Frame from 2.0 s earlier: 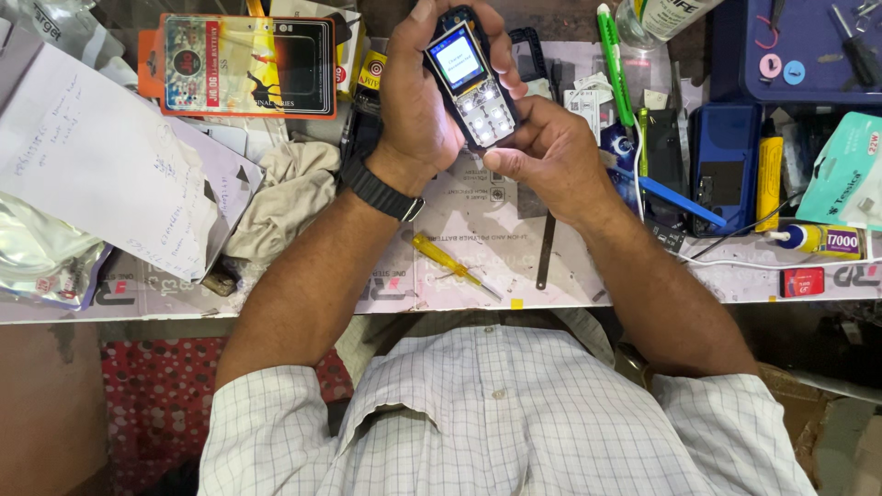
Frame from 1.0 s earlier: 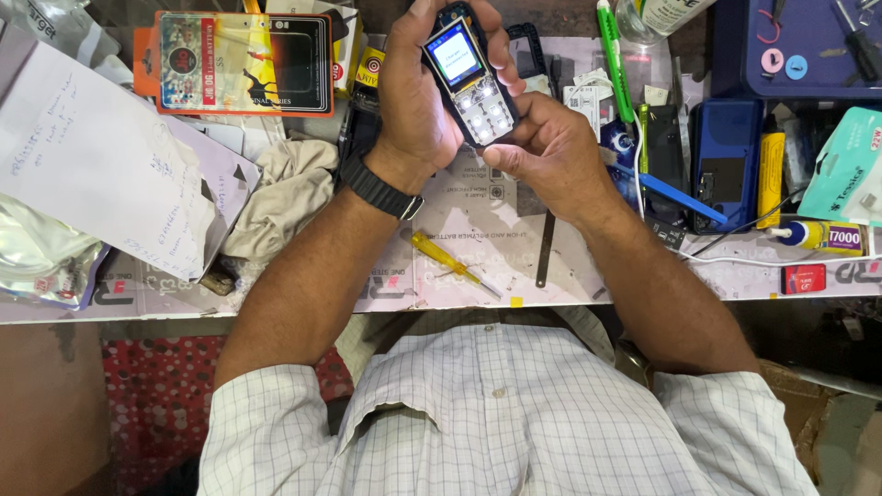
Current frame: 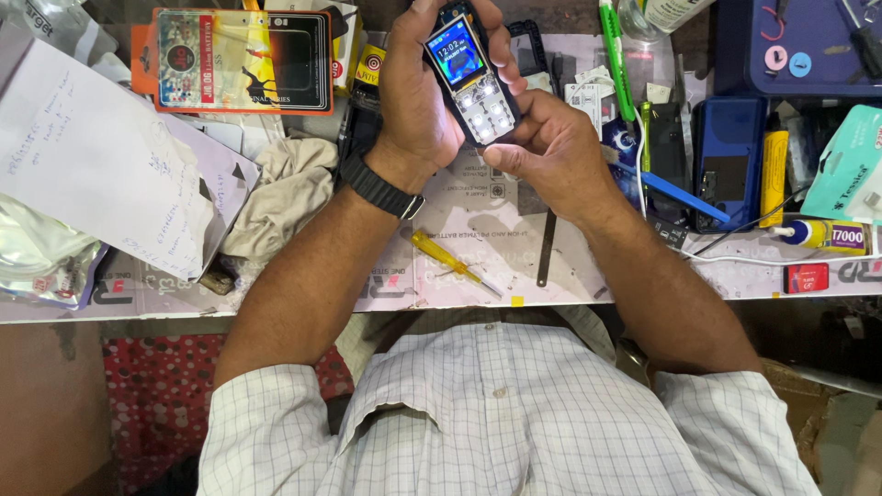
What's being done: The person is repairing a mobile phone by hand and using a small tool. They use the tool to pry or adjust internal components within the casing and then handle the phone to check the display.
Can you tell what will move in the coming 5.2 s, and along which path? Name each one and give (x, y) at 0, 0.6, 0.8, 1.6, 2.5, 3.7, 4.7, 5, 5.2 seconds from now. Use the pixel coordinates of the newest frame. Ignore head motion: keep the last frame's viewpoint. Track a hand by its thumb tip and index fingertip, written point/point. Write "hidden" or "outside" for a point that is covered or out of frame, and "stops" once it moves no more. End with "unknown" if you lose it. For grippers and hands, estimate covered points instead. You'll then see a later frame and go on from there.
right hand: (487, 155)/(495, 119) (480, 161)/(492, 123) (483, 159)/(488, 119) (484, 156)/(490, 122) (483, 157)/(492, 124) (484, 157)/(492, 121) (490, 139)/(493, 103) stops

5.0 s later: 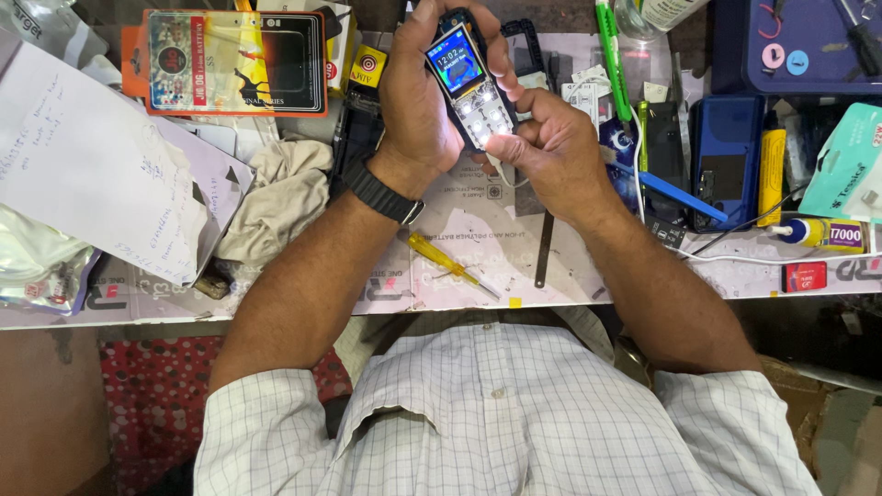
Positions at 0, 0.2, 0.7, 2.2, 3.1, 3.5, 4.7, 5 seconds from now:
black keypad phone with lit screen: (469, 83) (467, 83) (445, 69) (461, 66) (455, 51) (452, 59) stops
white charging cable: (496, 164) (496, 164) (489, 133) (496, 131) (488, 122) (485, 129) (486, 130) (493, 124)
left hand: (420, 1)/(477, 27) (420, 1)/(476, 28) outside/(429, 21) outside/(462, 7) outside outside outside outside
right hand: (489, 141)/(492, 101) (488, 142)/(493, 107) (476, 140)/(496, 129) (496, 141)/(496, 139) (482, 133)/(499, 108) (479, 139)/(496, 115) (480, 140)/(502, 124) (484, 127)/(501, 124)

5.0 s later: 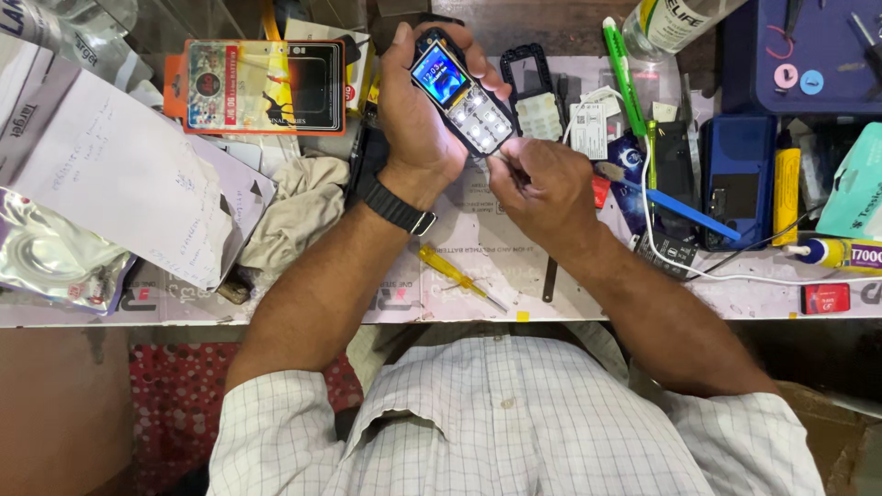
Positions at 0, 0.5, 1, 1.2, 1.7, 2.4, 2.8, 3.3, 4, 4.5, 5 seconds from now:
left hand: (399, 30)/(456, 43) (393, 32)/(443, 54) (400, 30)/(461, 46) (400, 31)/(463, 44) (403, 30)/(467, 45) (416, 37)/(473, 52) (418, 38)/(476, 53) (419, 39)/(474, 54) stops
right hand: (491, 158)/(507, 156) (497, 164)/(498, 171) (491, 168)/(501, 166) (488, 177)/(507, 164) (489, 175)/(503, 166) (496, 165)/(495, 174) stops

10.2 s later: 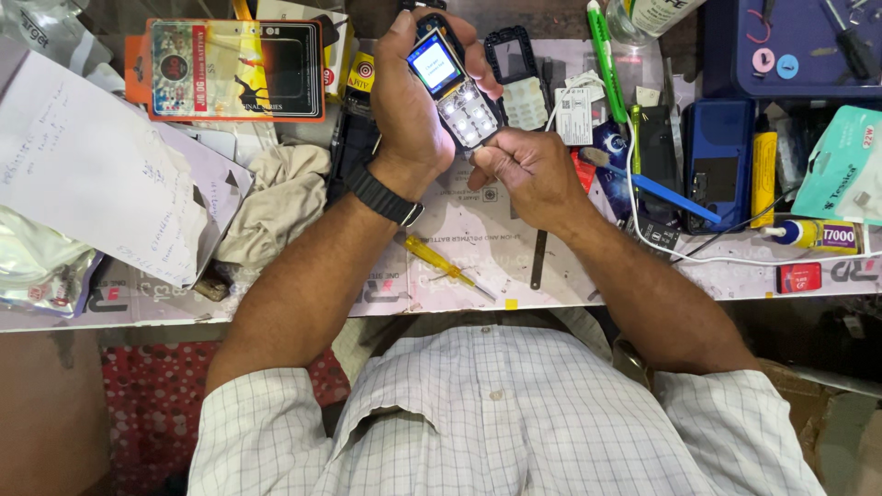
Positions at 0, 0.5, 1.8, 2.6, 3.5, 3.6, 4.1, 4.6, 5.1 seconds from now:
black keypad phone with lit screen: (452, 85) (451, 86) (454, 88) (451, 85) (453, 86) (451, 84) (437, 84) (436, 77) (444, 81)
left hand: (400, 16)/(460, 36) (399, 16)/(459, 37) (406, 16)/(461, 39) (396, 10)/(459, 36) (400, 11)/(462, 37) (392, 9)/(456, 31) (378, 21)/(424, 46) (364, 8)/(422, 26) (380, 13)/(440, 31)
right hand: (481, 153)/(476, 165) (481, 155)/(476, 168) (480, 155)/(476, 168) (475, 165)/(488, 154) (477, 167)/(491, 152) (477, 164)/(493, 146) (476, 144)/(489, 142) (484, 143)/(480, 154) (482, 145)/(479, 156)

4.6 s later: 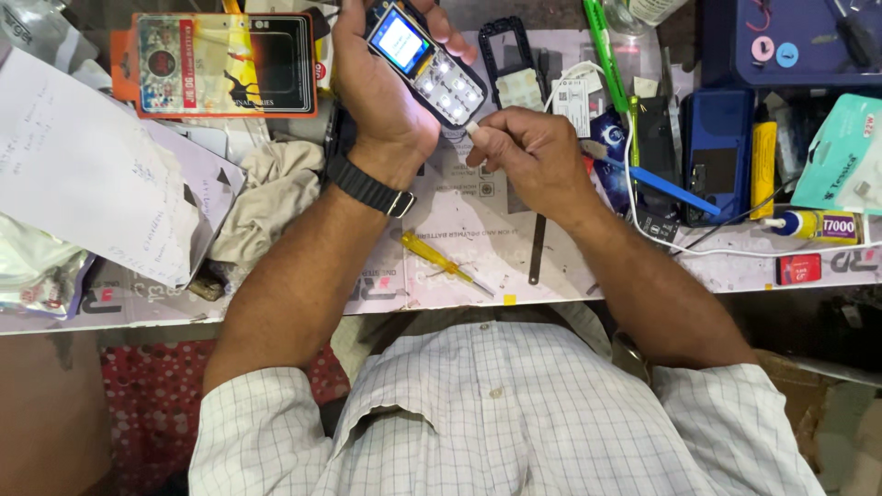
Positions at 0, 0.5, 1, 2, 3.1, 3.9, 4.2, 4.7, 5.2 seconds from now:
black keypad phone with lit screen: (426, 63) (434, 68) (441, 73) (436, 65) stops
left hand: outside/(410, 10) outside/(429, 15) outside/(446, 18) outside/(432, 10) outside/(440, 16) outside/(450, 16) outside/(450, 13) stops
right hand: (477, 132)/(473, 143) (474, 134)/(472, 145) (501, 108)/(506, 98) (467, 134)/(485, 137) (481, 133)/(478, 141) (476, 133)/(493, 100) (473, 137)/(488, 112) (473, 143)/(486, 122) (482, 131)/(479, 144)

